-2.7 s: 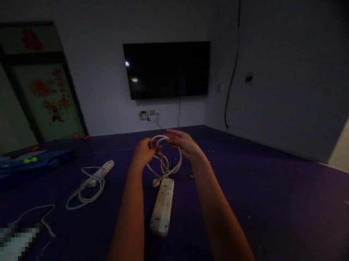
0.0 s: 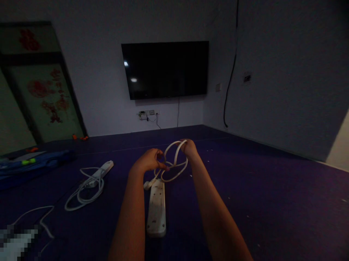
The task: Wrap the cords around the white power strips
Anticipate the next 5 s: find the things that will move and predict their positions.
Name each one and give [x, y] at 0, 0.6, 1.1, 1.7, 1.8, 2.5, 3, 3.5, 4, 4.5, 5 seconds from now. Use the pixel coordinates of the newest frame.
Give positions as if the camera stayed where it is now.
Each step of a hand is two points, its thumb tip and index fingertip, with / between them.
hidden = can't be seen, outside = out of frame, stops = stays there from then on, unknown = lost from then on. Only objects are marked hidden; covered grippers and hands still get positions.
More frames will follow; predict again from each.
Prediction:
white power strip with cord: [157, 207] [157, 206] [155, 207] [156, 207] [156, 207] [155, 207] [155, 207] [156, 207] [155, 206] [161, 206] [146, 176]
left hand: [169, 170]/[166, 159] [160, 142]/[163, 140] [136, 144]/[138, 141] [134, 145]/[134, 144] [133, 146]/[133, 144] [128, 147]/[127, 145] [134, 144]/[133, 142] [141, 140]/[140, 140] [161, 144]/[156, 144] [167, 187]/[162, 174] [152, 159]/[150, 157]
right hand: [175, 144]/[177, 140] [170, 144]/[179, 133] [165, 153]/[163, 131] [169, 142]/[162, 140] [174, 138]/[168, 134] [217, 131]/[213, 130] [194, 143]/[197, 136] [173, 142]/[172, 139] [158, 142]/[155, 133] [184, 134]/[184, 136] [198, 130]/[197, 132]

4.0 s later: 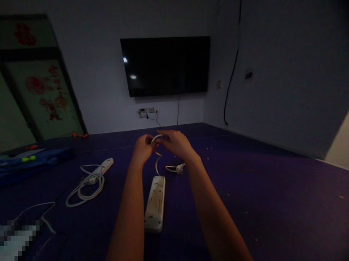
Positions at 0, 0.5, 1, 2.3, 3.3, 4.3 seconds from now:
white power strip with cord: [155, 203] [161, 202] [146, 173] [148, 151] [169, 144] [146, 136]
left hand: [161, 141]/[156, 142] [167, 184]/[162, 172] [152, 156]/[150, 155] [148, 131]/[153, 135] [175, 150]/[158, 130] [154, 140]/[141, 130]
right hand: [158, 140]/[155, 131] [184, 132]/[184, 133] [198, 128]/[197, 129] [171, 126]/[167, 118] [177, 125]/[183, 124] [167, 136]/[165, 132]

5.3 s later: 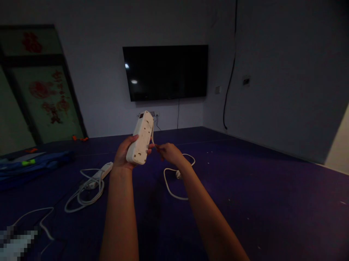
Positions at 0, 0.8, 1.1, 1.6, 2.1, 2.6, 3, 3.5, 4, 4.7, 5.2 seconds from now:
white power strip with cord: [141, 138] [136, 146] [145, 148] [162, 152] [163, 142] [152, 133] [143, 133] [132, 136] [136, 141] [157, 147] [166, 146]
left hand: [141, 137]/[147, 134] [132, 154]/[136, 138] [139, 157]/[147, 142] [151, 162]/[164, 144] [155, 158]/[157, 135] [151, 147]/[144, 127] [144, 146]/[138, 127] [134, 147]/[129, 130] [135, 150]/[138, 134] [148, 156]/[159, 140] [157, 159]/[164, 131]
right hand: [157, 150]/[155, 153] [151, 151]/[150, 151] [159, 140]/[158, 141] [174, 133]/[174, 136] [174, 135]/[173, 142] [159, 141]/[160, 151] [156, 148]/[160, 158] [167, 156]/[164, 159] [171, 140]/[170, 141] [184, 126]/[183, 130] [181, 130]/[180, 136]

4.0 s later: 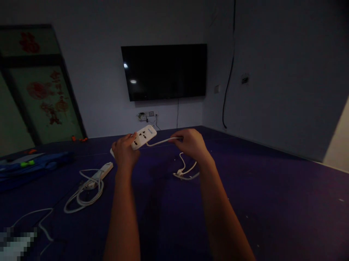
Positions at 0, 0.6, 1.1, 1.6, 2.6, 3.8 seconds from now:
white power strip with cord: [135, 141] [157, 147] [166, 146] [175, 144] [176, 138] [140, 142]
left hand: [135, 150]/[137, 134] [148, 156]/[159, 140] [156, 158]/[163, 131] [172, 159]/[175, 130] [179, 152]/[173, 125] [144, 148]/[141, 129]
right hand: [170, 140]/[170, 141] [183, 125]/[182, 129] [181, 130]/[179, 135] unknown

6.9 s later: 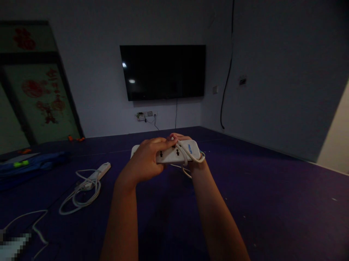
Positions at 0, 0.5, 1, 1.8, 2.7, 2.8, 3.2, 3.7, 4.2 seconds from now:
white power strip with cord: [166, 153] [168, 152] [171, 143] [150, 132] [152, 133] [152, 133] [155, 134] stops
left hand: [163, 162]/[181, 139] [166, 163]/[180, 138] [170, 160]/[173, 129] [157, 144]/[144, 123] [157, 140]/[151, 120] [156, 140]/[152, 119] [159, 145]/[150, 120] [158, 144]/[153, 120] [162, 144]/[153, 122]
right hand: [169, 141]/[164, 140] [174, 142]/[168, 140] [171, 135]/[166, 136] [158, 140]/[157, 143] [163, 124]/[166, 143] [164, 123]/[164, 141] [166, 125]/[168, 137] [166, 125]/[169, 139] [165, 125]/[166, 136]

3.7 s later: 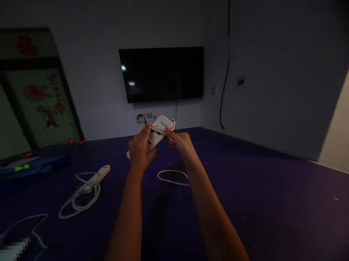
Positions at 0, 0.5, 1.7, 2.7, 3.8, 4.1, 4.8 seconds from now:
white power strip with cord: [153, 136] [155, 136] [153, 137] [159, 137] [153, 142] [149, 142] [144, 139]
left hand: [157, 146]/[151, 122] [161, 145]/[151, 124] [158, 145]/[152, 124] [167, 150]/[150, 127] [148, 134]/[151, 138] [145, 133]/[144, 136] [140, 135]/[139, 137]
right hand: [164, 127]/[168, 141] [163, 127]/[164, 137] [162, 128]/[167, 138] [166, 128]/[173, 137] [160, 129]/[166, 139] [166, 124]/[163, 143] [150, 134]/[157, 146]

